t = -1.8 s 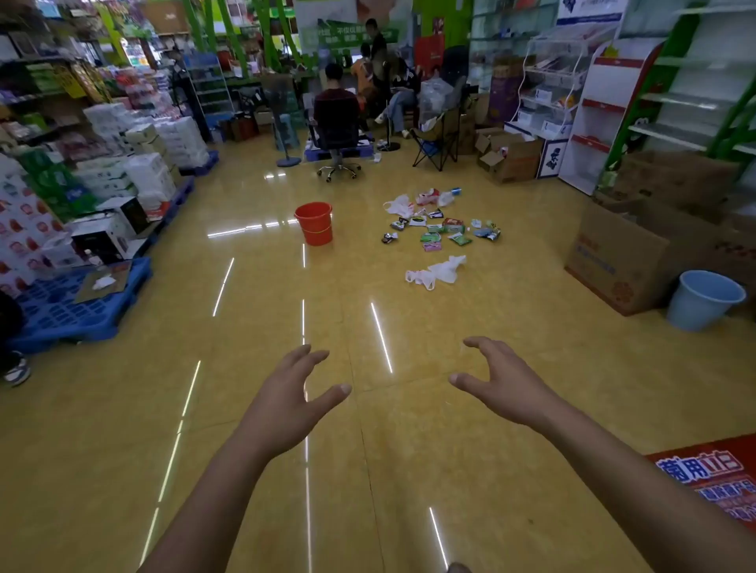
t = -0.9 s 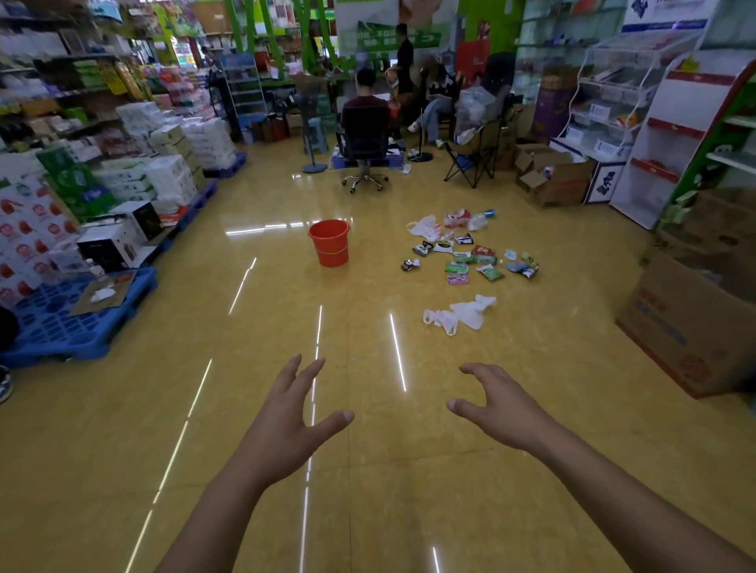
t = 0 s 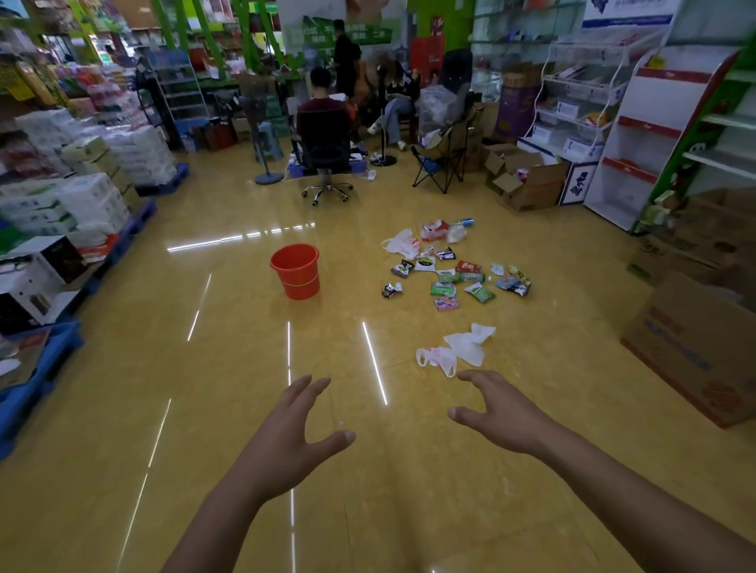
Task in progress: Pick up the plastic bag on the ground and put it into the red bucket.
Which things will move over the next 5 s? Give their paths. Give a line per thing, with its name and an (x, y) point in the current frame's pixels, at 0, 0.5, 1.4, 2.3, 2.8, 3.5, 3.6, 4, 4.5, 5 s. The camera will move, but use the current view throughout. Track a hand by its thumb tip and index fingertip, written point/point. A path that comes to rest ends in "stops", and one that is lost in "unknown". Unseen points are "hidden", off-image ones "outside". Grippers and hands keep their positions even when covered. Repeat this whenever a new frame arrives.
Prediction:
left hand: (351, 435)/(330, 371) (370, 317)/(350, 284) (373, 254)/(359, 238) (363, 216)/(363, 206) (365, 198)/(364, 190) (371, 183)/(373, 178) (375, 179)/(376, 178) (380, 173)/(388, 172) (406, 198)/(415, 198) (426, 271)/(437, 271)
right hand: (449, 409)/(457, 371) (434, 310)/(440, 291) (432, 255)/(437, 245) (412, 230)/(424, 228) (407, 210)/(416, 208) (414, 199)/(424, 199) (416, 198)/(428, 198) (419, 193)/(434, 196) (434, 221)/(450, 226) (436, 290)/(452, 295)

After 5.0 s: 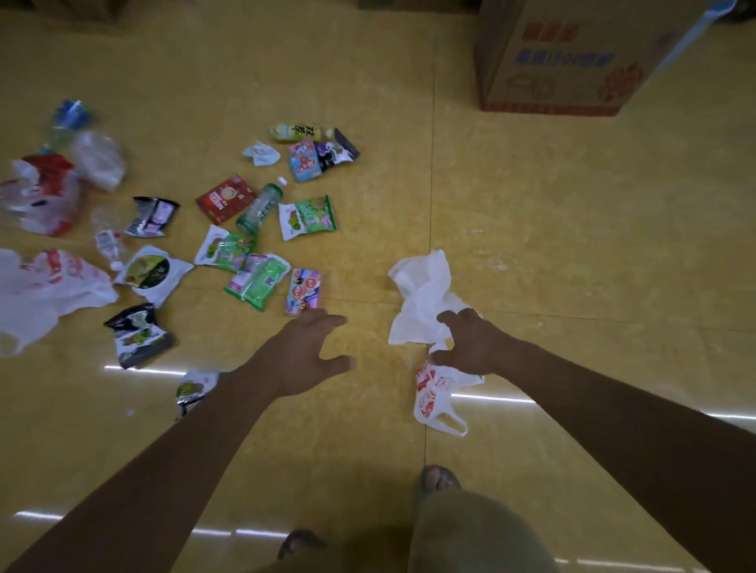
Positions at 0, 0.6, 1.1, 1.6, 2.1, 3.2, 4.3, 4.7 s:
plain white plastic bag: (425, 299) (425, 299) (429, 303) (368, 315) (283, 339) outside outside outside
small white plastic bag with red print: (439, 393) (439, 393) (432, 385) (416, 366) (362, 360) outside outside outside
left hand: (357, 363)/(345, 316) (406, 355)/(415, 330) (400, 342)/(407, 326) (353, 339)/(367, 305) (260, 354)/(260, 333) outside outside outside
right hand: (426, 359)/(439, 317) (423, 392)/(430, 340) (428, 378)/(425, 347) (412, 348)/(403, 339) (354, 339)/(342, 332) outside outside outside

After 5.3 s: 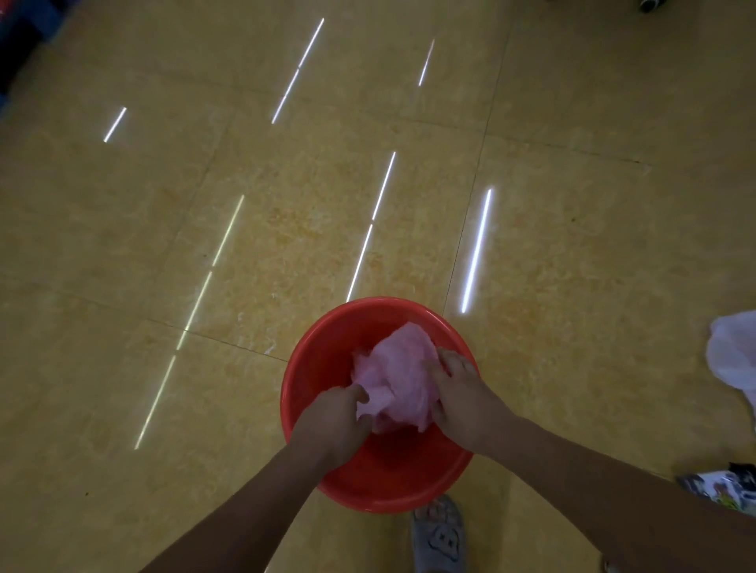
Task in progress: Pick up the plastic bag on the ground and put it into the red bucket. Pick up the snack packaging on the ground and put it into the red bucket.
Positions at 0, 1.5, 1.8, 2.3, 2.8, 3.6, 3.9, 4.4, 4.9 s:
left hand: (370, 410)/(369, 391) outside outside outside outside outside outside outside outside
right hand: (428, 408)/(425, 350) outside outside outside outside outside outside outside outside

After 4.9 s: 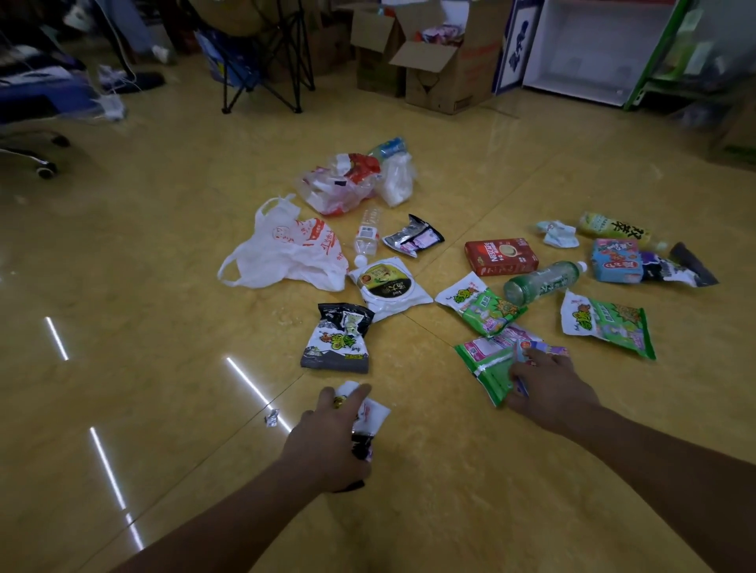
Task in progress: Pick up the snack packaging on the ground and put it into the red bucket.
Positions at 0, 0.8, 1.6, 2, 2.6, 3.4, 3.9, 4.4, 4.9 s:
black and white snack packet: (361, 429) (290, 394) (37, 452) outside outside hidden hidden hidden hidden
pink and purple snack box: (537, 359) (375, 327) (98, 355) outside outside outside stops
left hand: (371, 461)/(367, 384) (283, 438)/(279, 346) outside outside unknown
right hand: (504, 395)/(507, 374) (380, 366)/(377, 344) (139, 396)/(146, 376) outside outside outside outside (196, 377)/(195, 350) (432, 353)/(435, 318)

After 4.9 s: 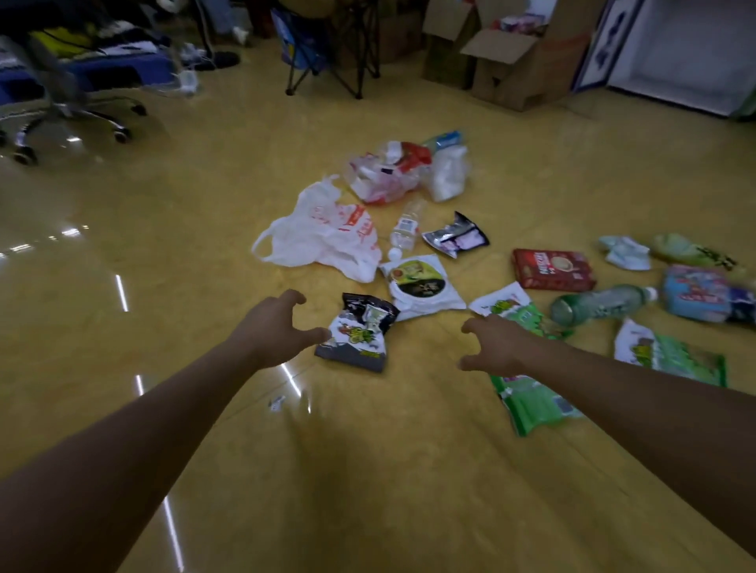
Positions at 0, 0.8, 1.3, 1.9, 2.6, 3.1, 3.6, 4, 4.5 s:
black and white snack packet with gray edge: (358, 332) (367, 332) (356, 331) (217, 329) outside outside outside outside outside
green and pink snack packet: (534, 402) (537, 381) (501, 384) (316, 351) outside outside outside outside hidden
left hand: (331, 333)/(304, 300) (389, 373)/(382, 328) (359, 354)/(359, 312) (203, 356)/(207, 307) outside outside outside outside outside
right hand: (455, 364)/(464, 327) (505, 411)/(555, 355) (481, 414)/(511, 368) (323, 378)/(340, 331) outside/(19, 340) outside outside outside outside

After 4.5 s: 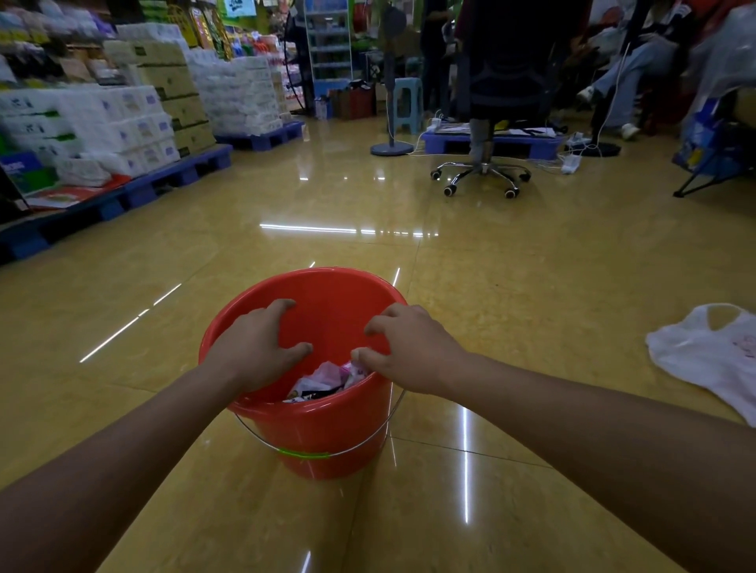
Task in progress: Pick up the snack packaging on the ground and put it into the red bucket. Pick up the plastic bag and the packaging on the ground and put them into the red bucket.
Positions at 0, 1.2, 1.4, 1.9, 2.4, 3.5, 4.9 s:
left hand: (313, 340)/(293, 290) (643, 259)/(587, 236) outside/(689, 200) outside unknown
right hand: (352, 348)/(364, 326) outside outside unknown

